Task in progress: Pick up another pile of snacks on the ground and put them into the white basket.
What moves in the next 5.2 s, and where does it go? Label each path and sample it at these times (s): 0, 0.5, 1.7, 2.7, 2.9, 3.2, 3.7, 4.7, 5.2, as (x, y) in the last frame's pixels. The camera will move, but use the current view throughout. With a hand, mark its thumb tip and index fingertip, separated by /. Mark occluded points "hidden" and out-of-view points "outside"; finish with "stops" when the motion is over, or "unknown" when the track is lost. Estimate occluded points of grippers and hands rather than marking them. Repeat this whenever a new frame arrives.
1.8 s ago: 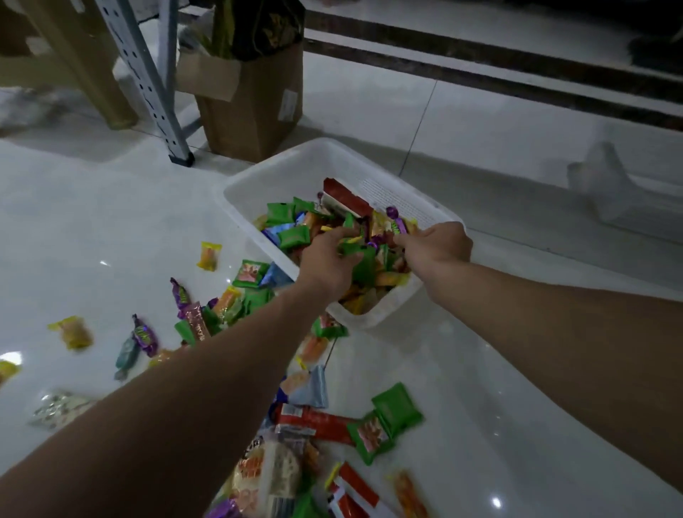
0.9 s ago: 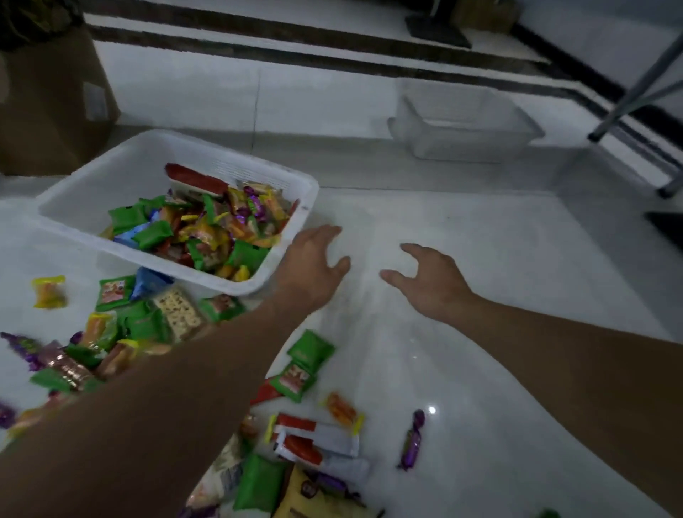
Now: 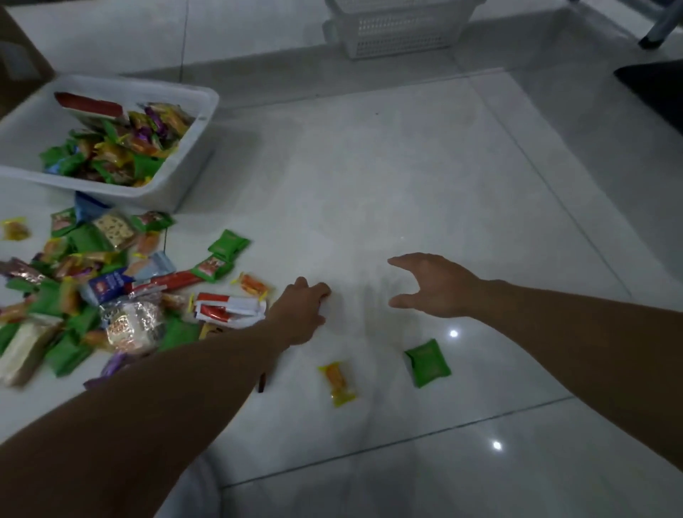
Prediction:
purple wrapped candy: (324, 303) (335, 305) (118, 122) (128, 165) (130, 173) stops
green snack packet: (427, 363) (425, 356) (189, 124) (161, 137) stops
yellow-orange wrapped candy: (337, 382) (337, 382) (337, 382) (337, 382) (337, 382) (337, 382) (342, 387) (316, 302) (235, 205)
large yellow snack packet with brown edge: (213, 332) (213, 332) (213, 332) (213, 332) (213, 332) (213, 332) (253, 365) (242, 287) (155, 182)
left hand: (321, 319)/(324, 295) (333, 315)/(344, 305) (126, 133)/(129, 109) (140, 160)/(132, 136) (191, 205)/(182, 179) (253, 282)/(243, 250) (256, 340)/(240, 307) (245, 296)/(226, 267) (156, 194)/(132, 168)
right hand: (387, 301)/(388, 254) (434, 373)/(423, 347) (176, 123)/(179, 110) (188, 168)/(201, 134) (227, 223)/(233, 182) (292, 311)/(293, 268) (322, 397)/(321, 348) (301, 303)/(307, 284) (224, 202)/(230, 183)

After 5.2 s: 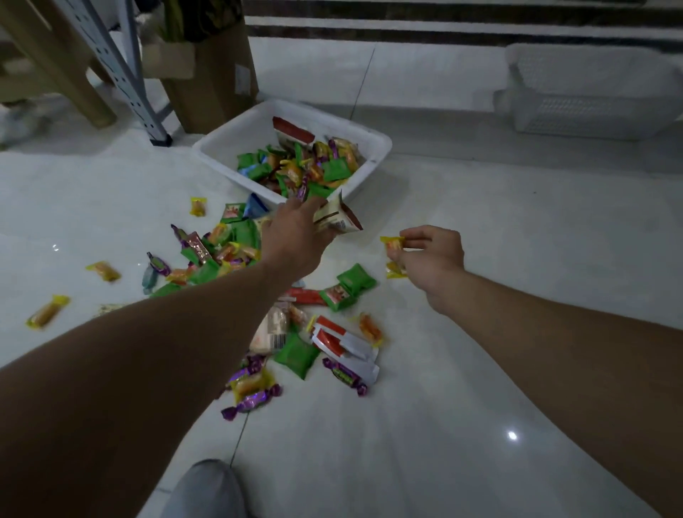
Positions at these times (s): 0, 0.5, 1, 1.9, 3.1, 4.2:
yellow-orange wrapped candy: (394, 256) (330, 172) (324, 159) (313, 146) hidden hidden
large yellow snack packet with brown edge: (335, 216) (305, 148) (301, 145) (278, 143) (260, 143) (260, 143)
long red snack packet: (303, 296) (303, 296) (303, 296) (303, 296) (284, 293) (279, 258)
left hand: (334, 226)/(321, 198) (294, 148)/(286, 126) (284, 147)/(279, 128) (271, 145)/(256, 123) (222, 277)/(209, 248) (232, 279)/(237, 254)
right hand: (386, 251)/(397, 235) (323, 168)/(334, 153) (316, 152)/(327, 140) (309, 144)/(318, 133) (293, 297)/(286, 287) (277, 258)/(279, 253)

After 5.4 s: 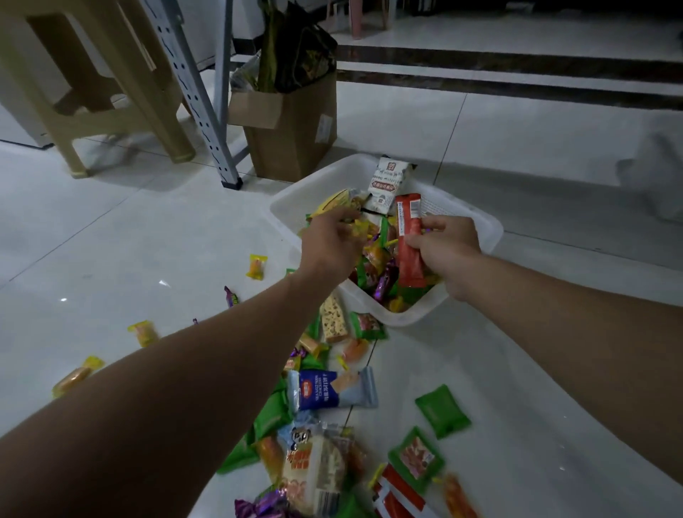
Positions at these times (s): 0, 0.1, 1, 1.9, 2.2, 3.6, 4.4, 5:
long red snack packet: (410, 240) (408, 235) (399, 252) stops
green snack packet: (442, 410) (442, 410) (442, 410) (437, 408) (437, 406) (408, 238) (377, 225) (377, 225)
green snack packet with picture label: (416, 458) (416, 458) (416, 458) (416, 458) (421, 455) (347, 247) (353, 228) hidden
left hand: (363, 238)/(362, 216) (365, 227)/(362, 209) (377, 356)/(372, 311) (408, 439)/(405, 386) (433, 459)/(409, 421) (357, 256)/(341, 234) (342, 241)/(333, 224) (430, 418)/(428, 360)
right hand: (405, 232)/(411, 220) (403, 225)/(410, 211) (433, 360)/(442, 315) (435, 419)/(443, 375) (433, 420)/(445, 377) (409, 233)/(420, 224) (380, 230)/(406, 210) (441, 453)/(468, 387)

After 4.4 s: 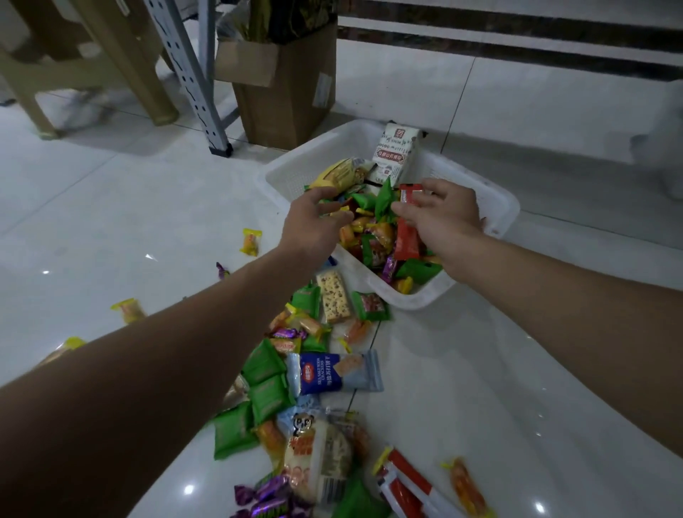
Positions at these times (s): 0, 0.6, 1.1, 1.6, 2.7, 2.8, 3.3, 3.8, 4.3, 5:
orange snack in yellow-edged wrapper: (467, 488) (467, 488) (464, 475) (488, 441) (458, 332) (452, 313) (418, 210) (411, 189) (418, 191) hidden
red and white sachet: (418, 483) (418, 483) (434, 496) (450, 469) (390, 348) (381, 329) (348, 209) (355, 199) stops
red and white sachet: (403, 501) (403, 501) (403, 501) (447, 488) (403, 362) (394, 343) (366, 225) (367, 251) stops
left hand: (350, 215)/(338, 195) (446, 407)/(443, 345) outside/(441, 460) (434, 494)/(430, 458) (387, 387)/(384, 361) (376, 367)/(370, 345) (358, 234)/(343, 226) (354, 196)/(344, 181) (378, 223)/(360, 198) (332, 369)/(316, 300)
right hand: (392, 203)/(420, 181) (457, 443)/(483, 373) (454, 493)/(460, 466) (479, 454)/(487, 448) (445, 347)/(456, 325) (439, 328)/(450, 307) (403, 221)/(418, 204) (402, 193)/(413, 190) (416, 201)/(430, 188) (377, 385)/(382, 328)

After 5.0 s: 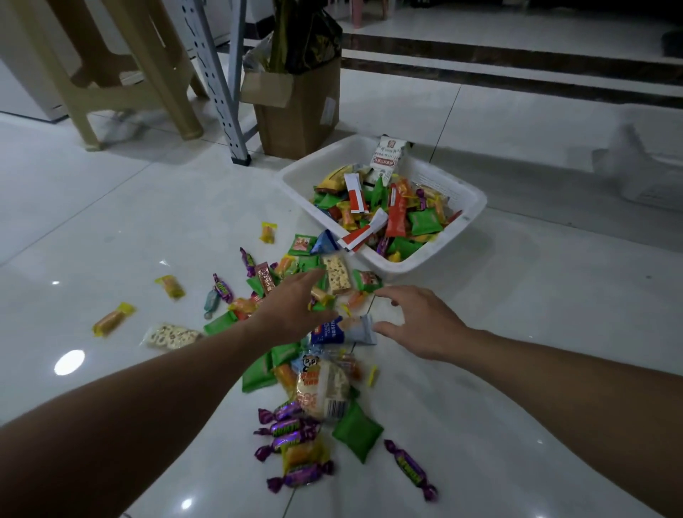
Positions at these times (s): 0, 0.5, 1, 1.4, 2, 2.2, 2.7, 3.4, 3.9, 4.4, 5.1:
red and white sachet: (364, 231) (364, 231) (364, 217) (367, 195) hidden hidden hidden hidden hidden hidden hidden
blue cracker packet: (340, 331) (340, 331) (340, 331) (340, 331) (340, 331) (340, 331) (329, 330) (346, 322) (358, 270) (419, 208) (415, 183)
clear rice cracker packet: (322, 387) (322, 387) (322, 387) (322, 387) (322, 387) (322, 387) (322, 387) (336, 382) (322, 339) (353, 238) (380, 204)
left hand: (336, 312)/(324, 264) (350, 253)/(333, 228) (353, 224)/(349, 214) (376, 202)/(362, 192) (335, 302)/(325, 264) (318, 337)/(309, 295) (304, 363)/(295, 320) (327, 388)/(319, 340) (315, 341)/(307, 304) (351, 243)/(331, 212) (376, 200)/(356, 182)
right hand: (370, 320)/(374, 284) (362, 247)/(374, 230) (404, 231)/(412, 213) (405, 218)/(416, 201) (353, 299)/(355, 265) (347, 332)/(346, 296) (345, 346)/(343, 326) (354, 342)/(354, 313) (361, 294)/(368, 275) (410, 219)/(421, 211) (419, 181)/(426, 185)

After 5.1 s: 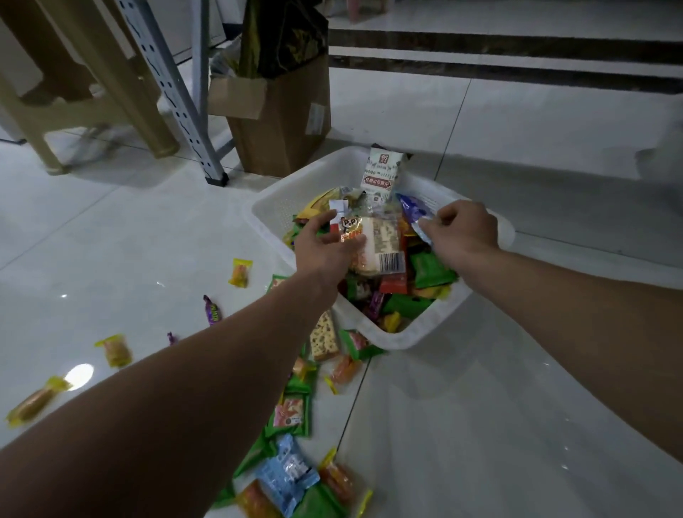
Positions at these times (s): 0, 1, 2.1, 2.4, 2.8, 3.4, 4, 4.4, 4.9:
blue cracker packet: (417, 216) (437, 214) stops
pale cereal bar in clear wrapper: (147, 491) (147, 491) (184, 431) (181, 419) (213, 374) (338, 251) (346, 211) (327, 221) (313, 195)
yellow-orange wrapped candy: (282, 382) (282, 382) (280, 362) (284, 363) (292, 318) (417, 235) (419, 224) (417, 226) hidden
left hand: (365, 241)/(339, 215) (235, 369)/(212, 321) (206, 437)/(201, 386) (198, 430)/(196, 377) (233, 384)/(225, 331) (346, 272)/(341, 220) (352, 224)/(341, 196) (332, 231)/(315, 200) unknown
right hand: (423, 214)/(433, 218) (297, 390)/(310, 319) (278, 371)/(293, 344) (289, 369)/(295, 360) (294, 323)/(300, 316) (424, 248)/(428, 239) (421, 233)/(423, 230) (407, 235)/(414, 224) outside

